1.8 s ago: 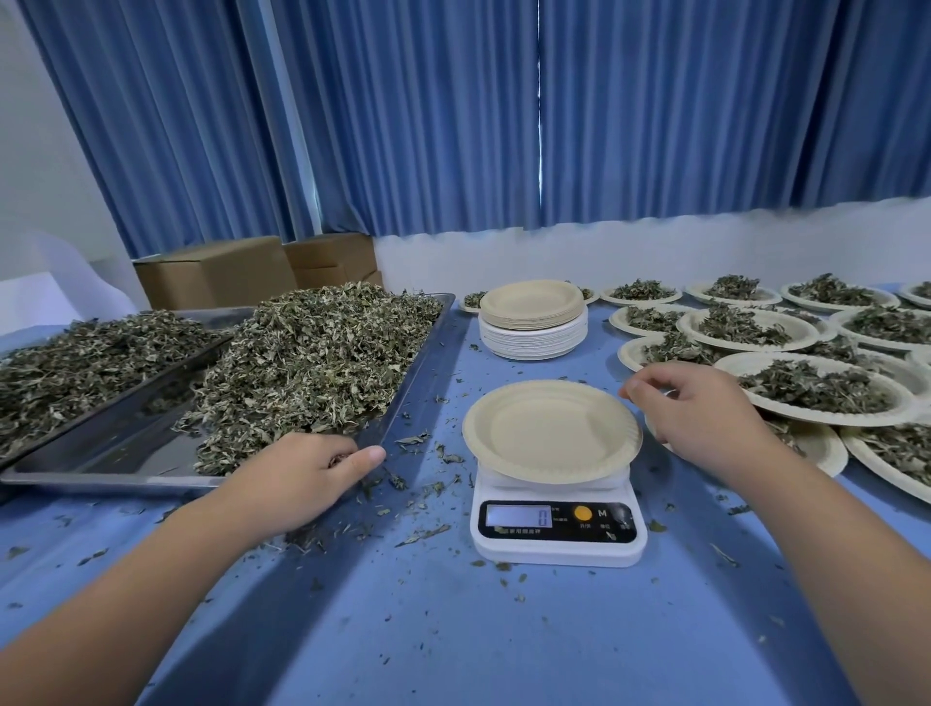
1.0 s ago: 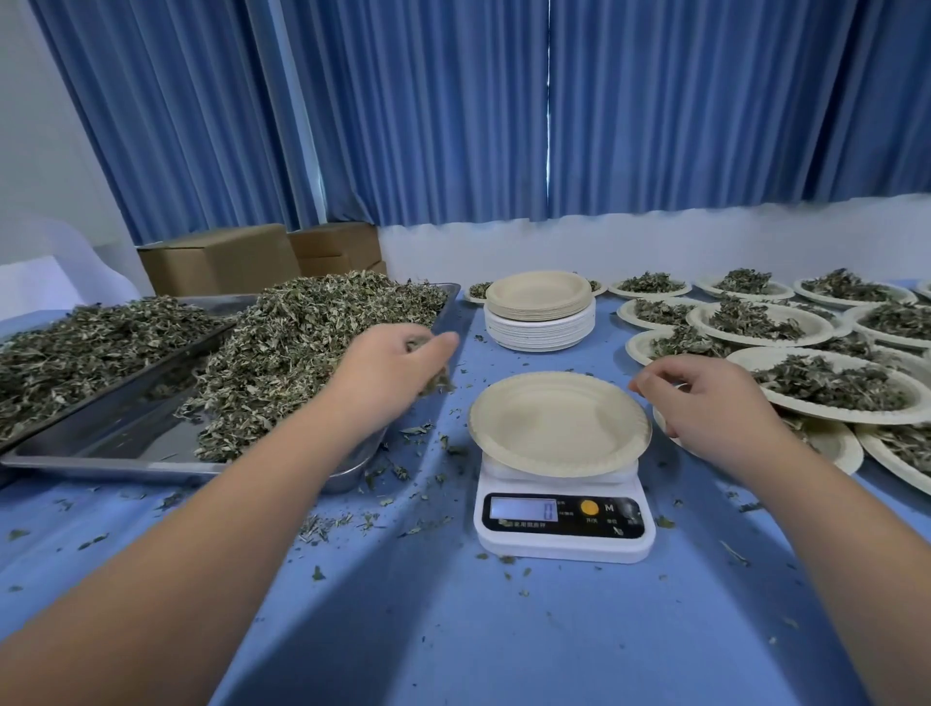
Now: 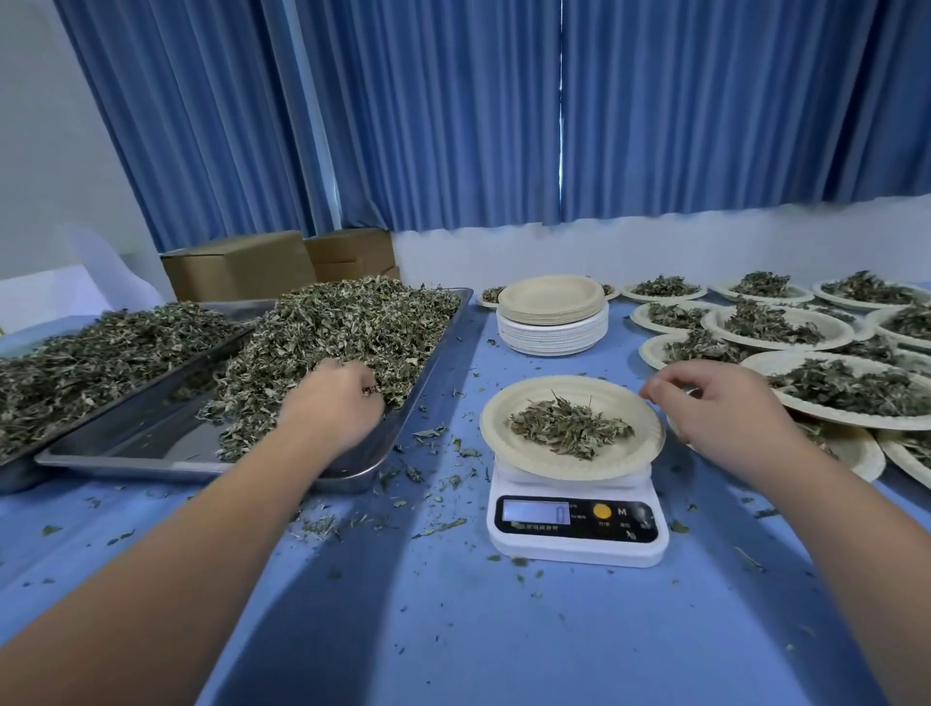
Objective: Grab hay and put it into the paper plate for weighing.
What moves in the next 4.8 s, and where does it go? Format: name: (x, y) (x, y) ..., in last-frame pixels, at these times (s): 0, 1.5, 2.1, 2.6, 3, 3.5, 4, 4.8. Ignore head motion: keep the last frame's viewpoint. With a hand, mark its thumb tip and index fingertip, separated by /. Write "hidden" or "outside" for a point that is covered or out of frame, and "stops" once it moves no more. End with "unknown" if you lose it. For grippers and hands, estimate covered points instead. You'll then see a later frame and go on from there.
handful of dried hay: (358, 386) (350, 378) (466, 326) (584, 416) stops
left hand: (377, 394)/(372, 381) (367, 370)/(351, 367) (488, 307)/(484, 315) (583, 348)/(568, 340) (509, 342)/(516, 343) (462, 363)/(475, 358) (458, 364)/(472, 361) (455, 365)/(468, 362)
right hand: (650, 382)/(640, 402) (657, 384)/(644, 404) (657, 383)/(645, 401) (655, 380)/(644, 396) (648, 379)/(635, 393) (614, 377)/(599, 383) (637, 533)/(632, 521) (641, 543)/(644, 553)

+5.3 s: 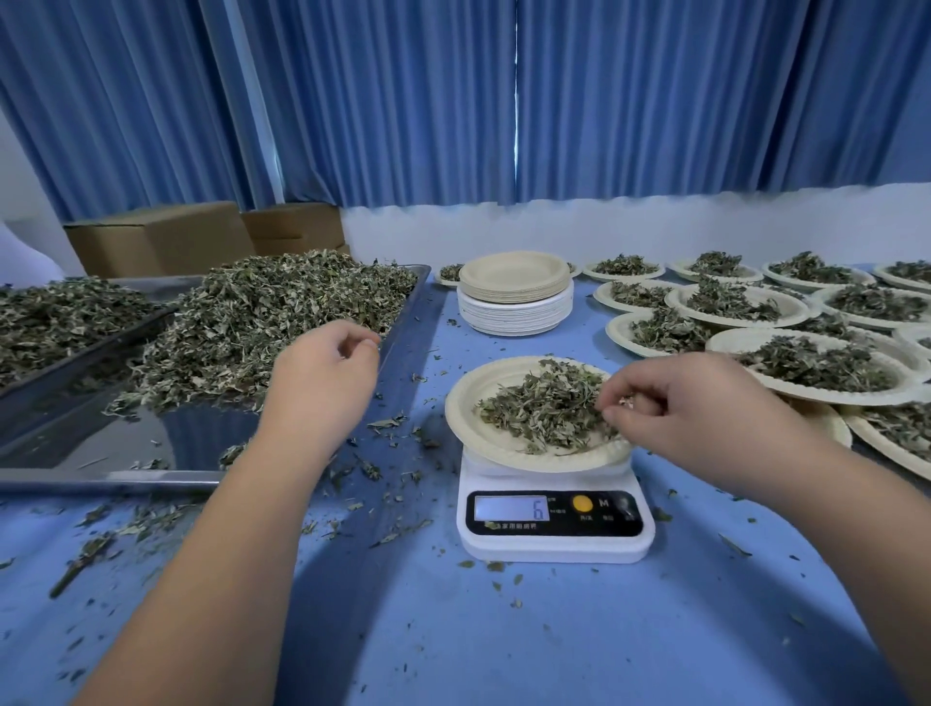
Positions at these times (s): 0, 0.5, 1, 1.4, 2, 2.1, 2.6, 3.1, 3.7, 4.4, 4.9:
handful of dried hay: hidden (287, 442) (305, 436) (302, 414) (325, 367) (349, 364) (504, 351) (504, 390) stops
left hand: (361, 336)/(383, 340) (329, 421)/(302, 442) (286, 431)/(319, 434) (269, 411)/(316, 409) (318, 358)/(336, 330) (343, 358)/(360, 329) (515, 332)/(529, 310) (432, 353)/(462, 341) (443, 480)/(432, 464) (385, 472)/(408, 472) (397, 446)/(420, 453)
right hand: (607, 410)/(601, 424) (596, 412)/(617, 420) (599, 404)/(612, 421) (604, 400)/(615, 417) (604, 398)/(620, 415) (605, 395)/(618, 413) (607, 394)/(620, 412) stops

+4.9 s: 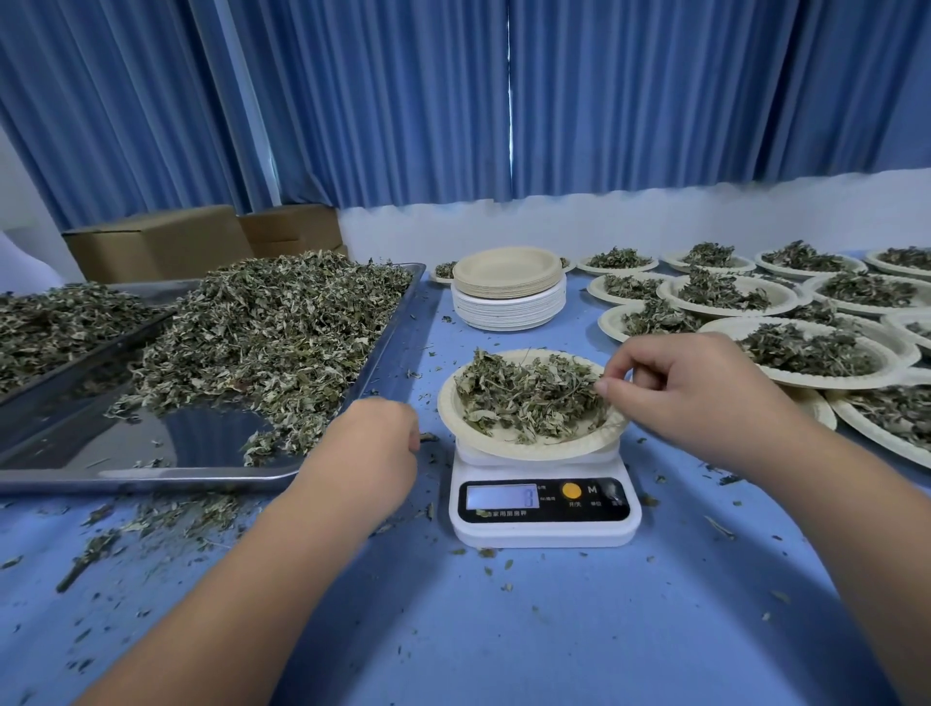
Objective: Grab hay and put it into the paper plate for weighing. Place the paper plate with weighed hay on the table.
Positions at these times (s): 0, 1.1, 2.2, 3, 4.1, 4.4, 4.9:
beige paper plate: (532, 405) (532, 405) (562, 383) outside outside outside outside
left hand: (391, 440)/(414, 446) (395, 373)/(406, 374) (460, 366)/(466, 348) (775, 341)/(786, 322) (768, 356)/(782, 337) (768, 355)/(782, 336) (554, 281)/(573, 250)
right hand: (596, 381)/(612, 401) (645, 362)/(642, 383) (637, 341)/(654, 373) outside outside outside (875, 274)/(865, 288)

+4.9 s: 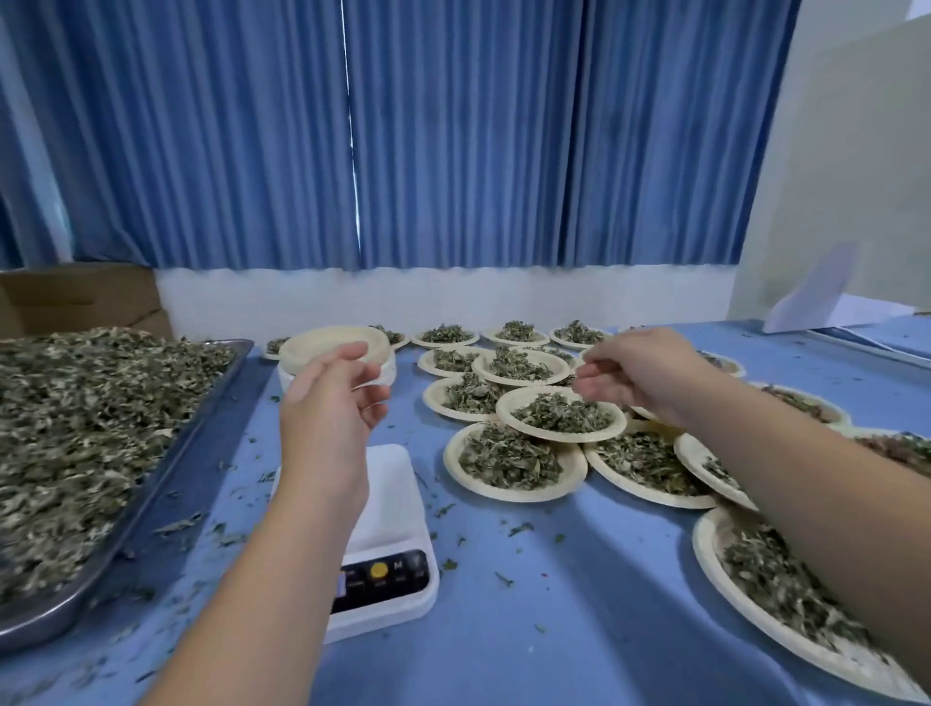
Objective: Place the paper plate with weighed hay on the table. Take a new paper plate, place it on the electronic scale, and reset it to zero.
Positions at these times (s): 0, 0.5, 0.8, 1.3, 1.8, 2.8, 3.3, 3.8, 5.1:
beige paper plate: (335, 345) (335, 345) (335, 345) (327, 347) (326, 346) (323, 342) (325, 336) (319, 326) (362, 482)
left hand: (355, 373)/(367, 348) (255, 447)/(274, 434) (252, 446)/(266, 438) (251, 443)/(266, 429) (255, 441)/(266, 429) (257, 443)/(267, 425) (258, 444)/(270, 423) (241, 443)/(256, 421) (149, 413)/(174, 407)
right hand: (588, 360)/(585, 369) (393, 377)/(391, 384) (355, 363)/(368, 351) (340, 358)/(332, 364) (342, 349)/(338, 362) (336, 341)/(342, 353) (337, 326)/(332, 334) (351, 332)/(344, 339) (409, 433)/(414, 434)

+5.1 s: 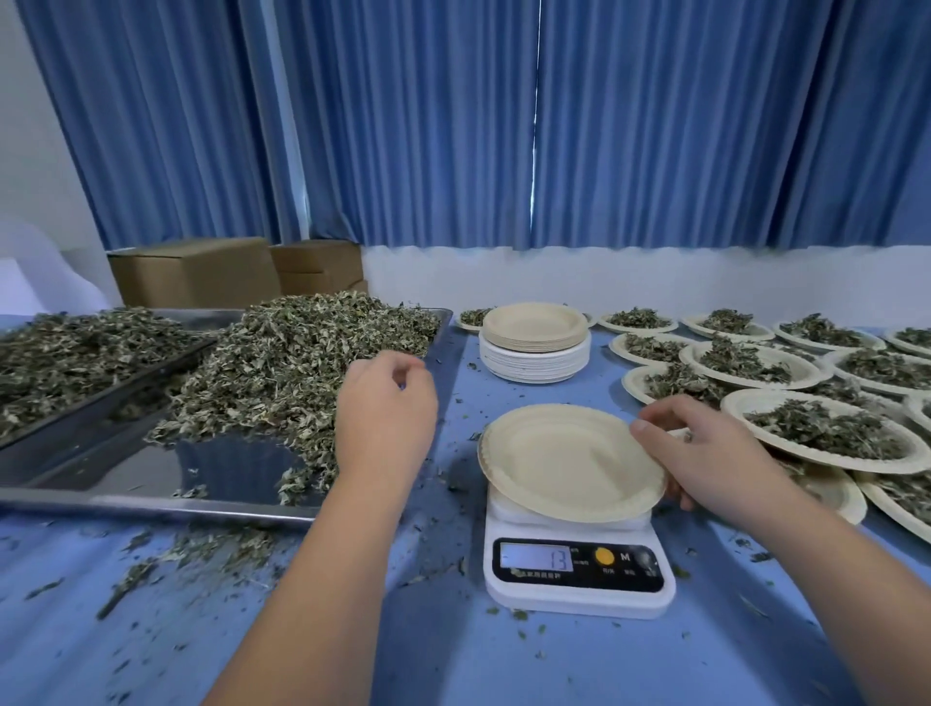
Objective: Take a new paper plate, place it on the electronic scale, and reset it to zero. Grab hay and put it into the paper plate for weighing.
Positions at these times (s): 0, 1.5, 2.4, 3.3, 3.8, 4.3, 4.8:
handful of dried hay: hidden (326, 479) (342, 379) (581, 463) (566, 460) stops
handful of dried hay: hidden hidden hidden hidden hidden (351, 452) (335, 469)
left hand: (410, 365)/(427, 363) (380, 467)/(353, 502) (371, 356)/(371, 375) (609, 412)/(593, 384) (380, 399)/(381, 400) (378, 426)/(373, 412) (373, 437)/(370, 439)
right hand: (633, 420)/(637, 422) (659, 411)/(655, 422) stops

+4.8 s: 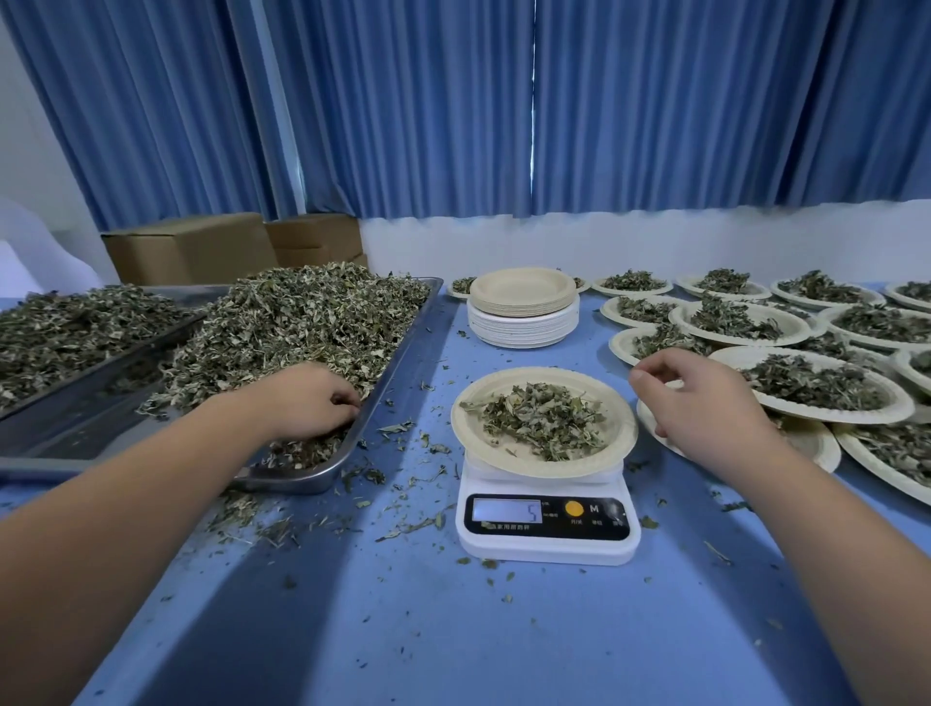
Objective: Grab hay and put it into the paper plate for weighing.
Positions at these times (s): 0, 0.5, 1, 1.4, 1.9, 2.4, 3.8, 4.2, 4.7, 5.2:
handful of dried hay: (320, 435) (311, 445) (319, 443) (318, 428) (336, 362) (530, 324) (477, 322) (349, 341) (329, 372) hidden
left hand: (356, 403)/(355, 406) (359, 411)/(345, 436) (358, 438)/(309, 468) (360, 417)/(332, 434) (365, 342)/(347, 357) (559, 295)/(544, 315) (500, 303)/(507, 318) (366, 328)/(377, 331) (345, 360)/(330, 346) (459, 375)/(441, 362)
right hand: (633, 372)/(629, 380) (636, 371)/(631, 380) (635, 376)/(628, 384) (635, 376)/(628, 385) (637, 373)/(632, 383) (640, 367)/(635, 377) (633, 372)/(627, 382) (631, 374)/(625, 384) (633, 374)/(630, 383) (630, 390)/(640, 428)

